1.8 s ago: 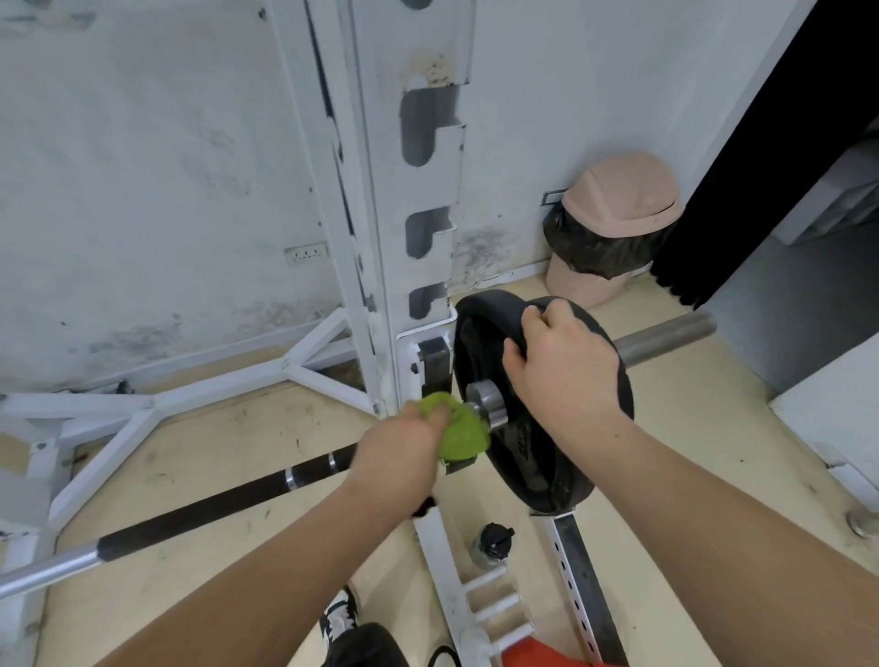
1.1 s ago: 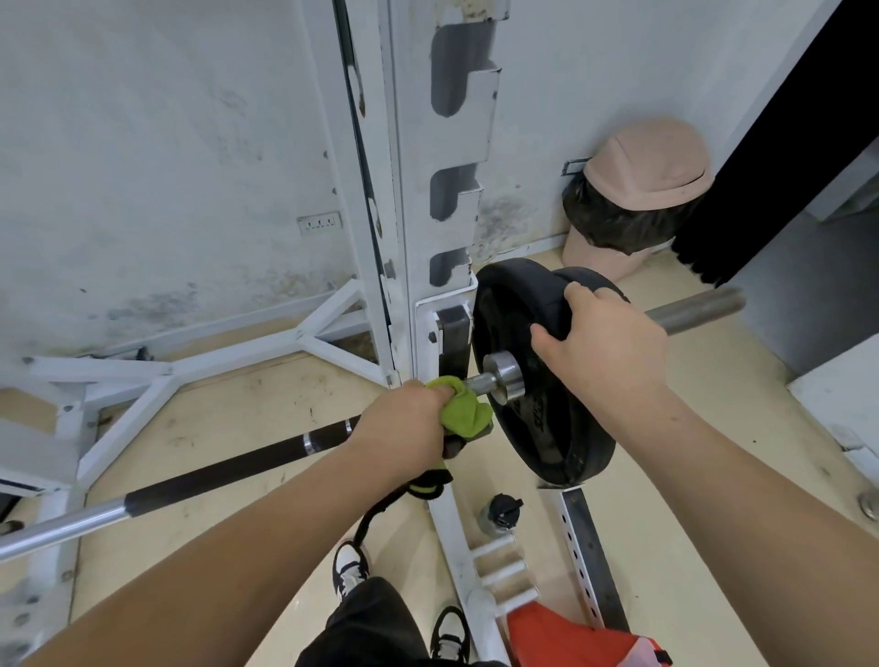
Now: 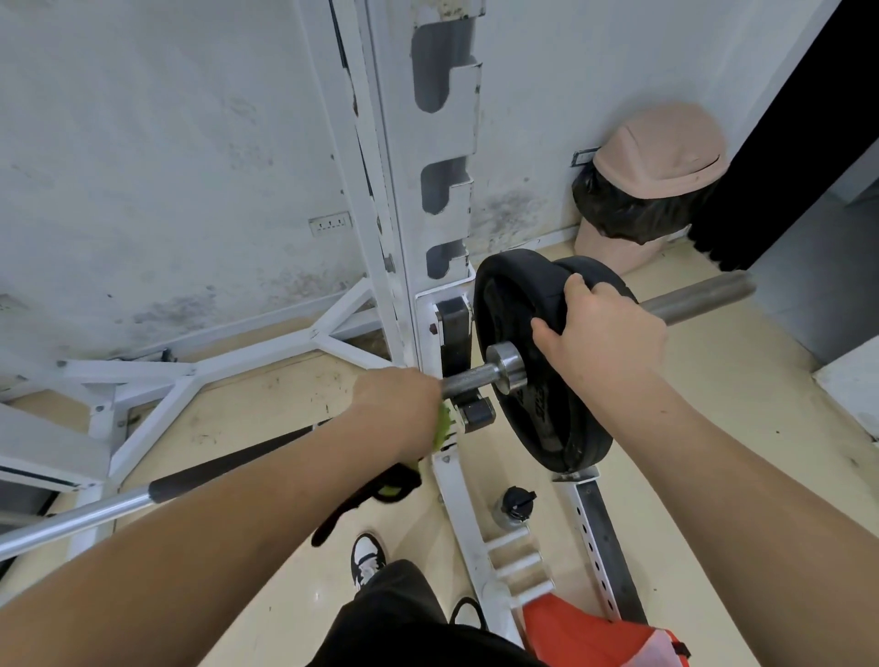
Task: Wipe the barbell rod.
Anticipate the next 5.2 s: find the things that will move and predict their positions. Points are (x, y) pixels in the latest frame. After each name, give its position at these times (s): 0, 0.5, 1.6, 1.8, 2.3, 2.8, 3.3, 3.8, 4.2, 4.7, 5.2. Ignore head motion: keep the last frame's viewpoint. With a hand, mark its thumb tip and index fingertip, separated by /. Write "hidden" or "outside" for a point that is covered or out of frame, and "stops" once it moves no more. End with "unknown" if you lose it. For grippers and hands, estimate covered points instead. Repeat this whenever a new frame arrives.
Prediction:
green towel with black trim: (439, 429) (405, 472) (488, 408) (452, 430) (417, 397) (407, 386) (421, 385) (429, 378) (422, 378) (375, 396) (318, 411)
left hand: (418, 405)/(421, 395) (403, 459)/(428, 427) (457, 404)/(459, 396) (416, 411)/(418, 398) (382, 419)/(376, 391) (408, 416)/(404, 386) (405, 436)/(429, 389) (411, 414)/(432, 377) (402, 419)/(419, 385) (366, 447)/(377, 405) (313, 459)/(320, 417)
right hand: (541, 315)/(584, 289) (534, 330)/(566, 278) (533, 379)/(516, 368) (521, 398)/(507, 384) (452, 425)/(459, 393) (454, 420)/(474, 418) (452, 422)/(473, 424) (453, 421)/(471, 421) (453, 421)/(475, 425) (452, 421)/(473, 426) (383, 428)/(384, 405)

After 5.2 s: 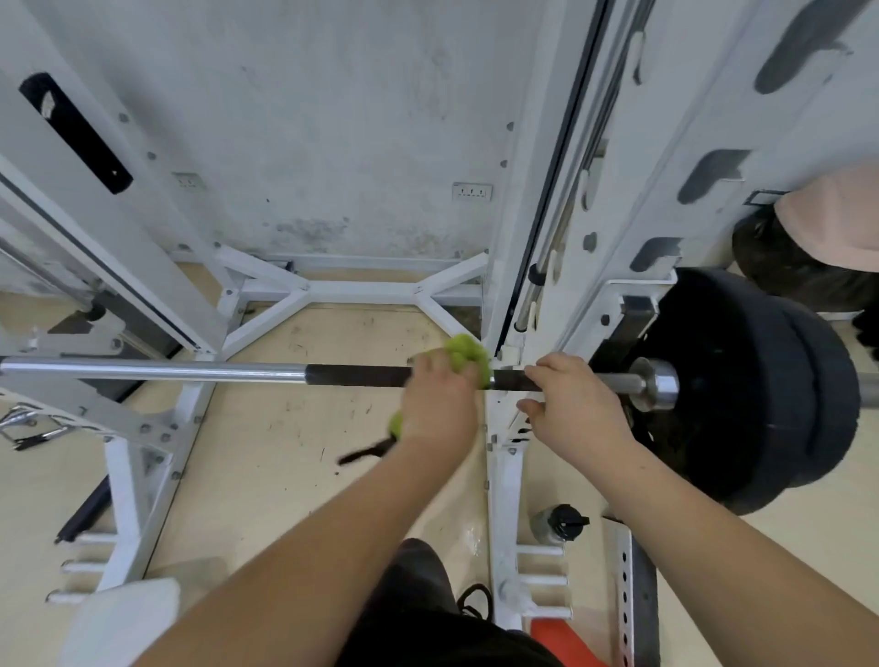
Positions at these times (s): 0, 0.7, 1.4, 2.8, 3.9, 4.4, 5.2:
green towel with black trim: (464, 359) (394, 360) (391, 363) (440, 433) (380, 428) (461, 436) (552, 444)
left hand: (449, 400)/(463, 365) (353, 400)/(371, 364) (362, 415)/(382, 372) (429, 462)/(436, 434) (334, 407)/(345, 388) (435, 405)/(436, 389) (524, 413)/(531, 400)
right hand: (522, 397)/(527, 377) (500, 378)/(508, 377) (501, 380)/(508, 379) (515, 374)/(519, 379) (517, 372)/(510, 374) (530, 375)/(521, 376) (604, 425)/(593, 417)

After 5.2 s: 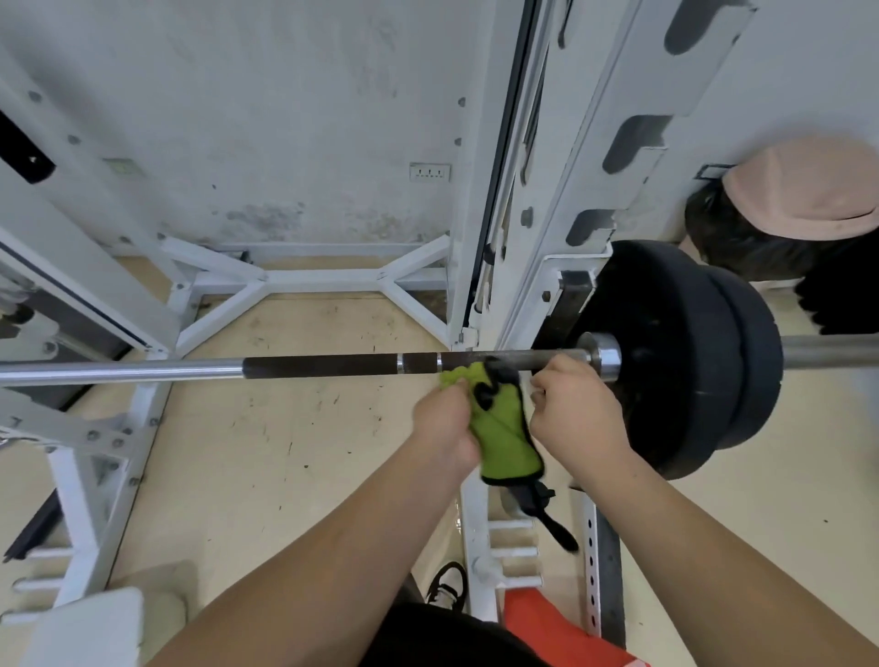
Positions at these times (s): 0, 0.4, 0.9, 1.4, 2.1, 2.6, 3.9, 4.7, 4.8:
green towel with black trim: (499, 424) (514, 430) (514, 333) (306, 389) outside outside outside outside outside
left hand: (470, 394)/(478, 381) (494, 376)/(505, 387) (513, 378)/(518, 360) (293, 387)/(302, 379) outside outside outside outside outside
right hand: (547, 401)/(537, 394) (554, 399)/(543, 394) (552, 393)/(544, 389) (350, 373)/(365, 398) outside outside outside outside outside

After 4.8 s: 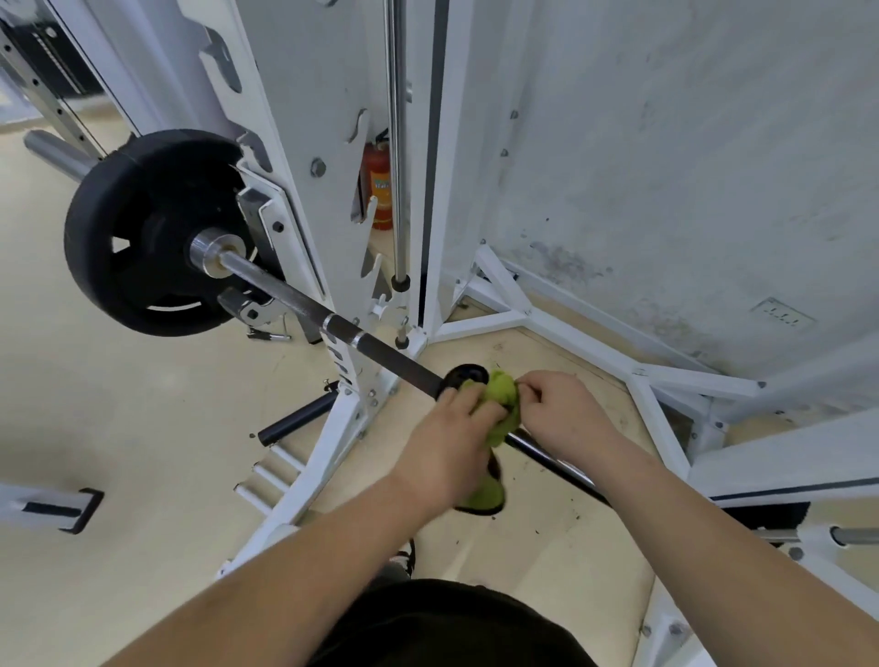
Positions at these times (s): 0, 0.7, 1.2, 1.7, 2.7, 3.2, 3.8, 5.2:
green towel with black trim: (494, 415) (359, 404) (372, 398) (419, 434) (398, 329) (460, 389) (374, 320) (310, 319)
left hand: (473, 452)/(499, 423) (347, 378)/(334, 364) (352, 368)/(347, 352) (411, 411)/(416, 388) (388, 345)/(397, 337) (448, 367)/(458, 345) (356, 345)/(368, 320) (288, 332)/(307, 303)
right hand: (527, 393)/(517, 412) (476, 392)/(476, 405) (458, 389)/(464, 399) (480, 406)/(472, 407) (520, 387)/(522, 430) (558, 398)/(562, 436) (456, 362)/(451, 373) (328, 318)/(344, 328)

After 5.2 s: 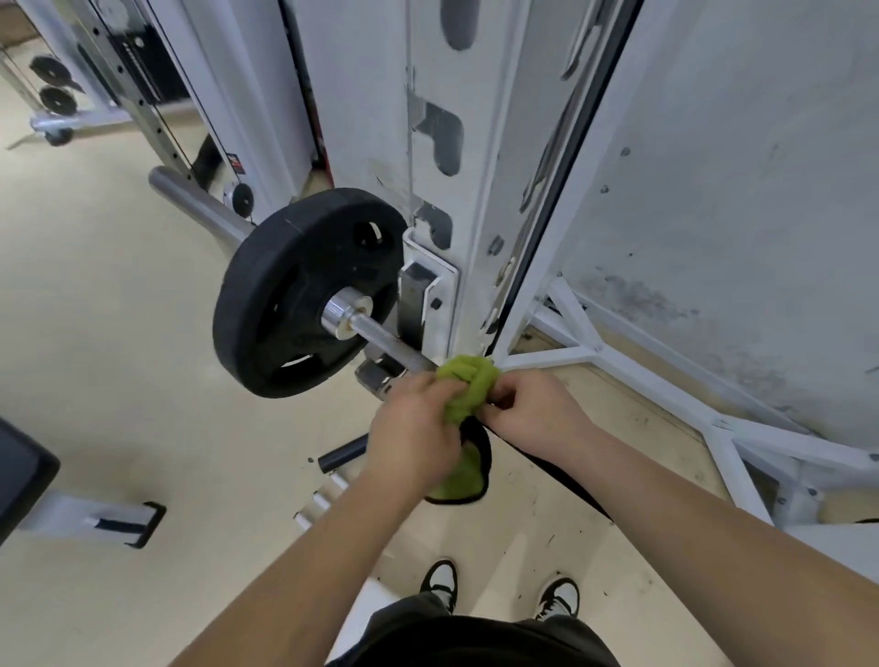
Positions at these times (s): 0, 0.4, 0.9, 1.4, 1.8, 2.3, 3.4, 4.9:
green towel with black trim: (464, 410) (396, 343) (403, 345) (451, 392) (425, 445) (443, 427) (464, 401) outside
left hand: (442, 425)/(459, 389) (382, 352)/(369, 340) (389, 354)/(378, 345) (438, 438)/(433, 410) (399, 409)/(408, 407) (437, 415)/(449, 404) (551, 427)/(551, 419) outside
right hand: (483, 408)/(499, 421) (461, 396)/(476, 410) (472, 394)/(483, 404) (469, 403)/(477, 411) (488, 412)/(487, 425) (495, 409)/(482, 418) (590, 429)/(583, 435) outside

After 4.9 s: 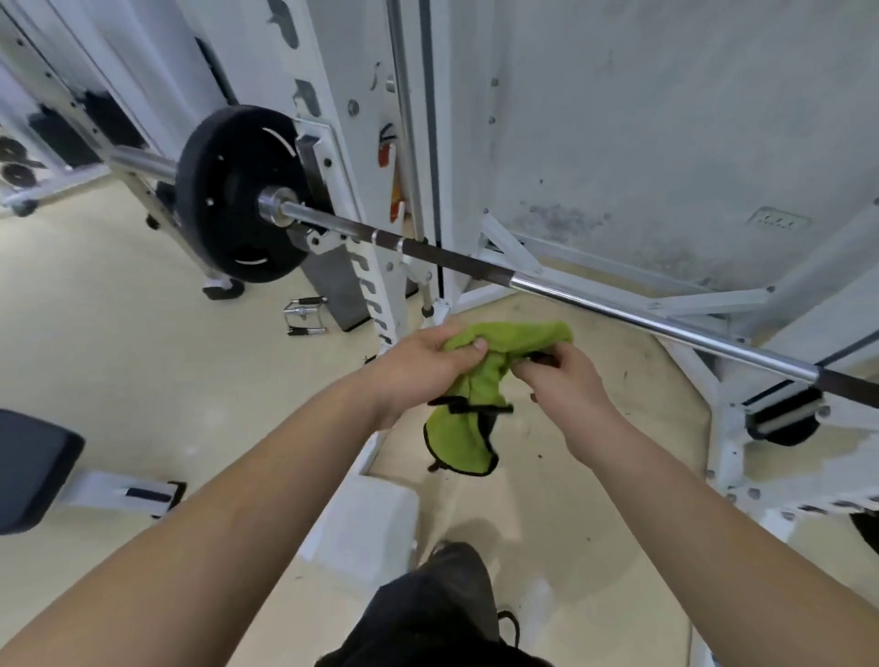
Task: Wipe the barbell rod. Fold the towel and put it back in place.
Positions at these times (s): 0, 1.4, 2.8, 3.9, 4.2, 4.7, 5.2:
green towel with black trim: (481, 381) (358, 492) (371, 532) (374, 528) (370, 520) (366, 530) (376, 536)
left hand: (478, 338)/(488, 346) (315, 458)/(317, 458) (336, 501)/(339, 502) (348, 512)/(346, 506) (341, 500)/(337, 499) (350, 502)/(350, 500) (380, 512)/(388, 498)
right hand: (510, 359)/(518, 346) (401, 508)/(403, 501) (422, 535)/(410, 527) (406, 521)/(410, 530) (404, 508)/(410, 521) (392, 517)/(392, 518) (402, 522)/(397, 524)

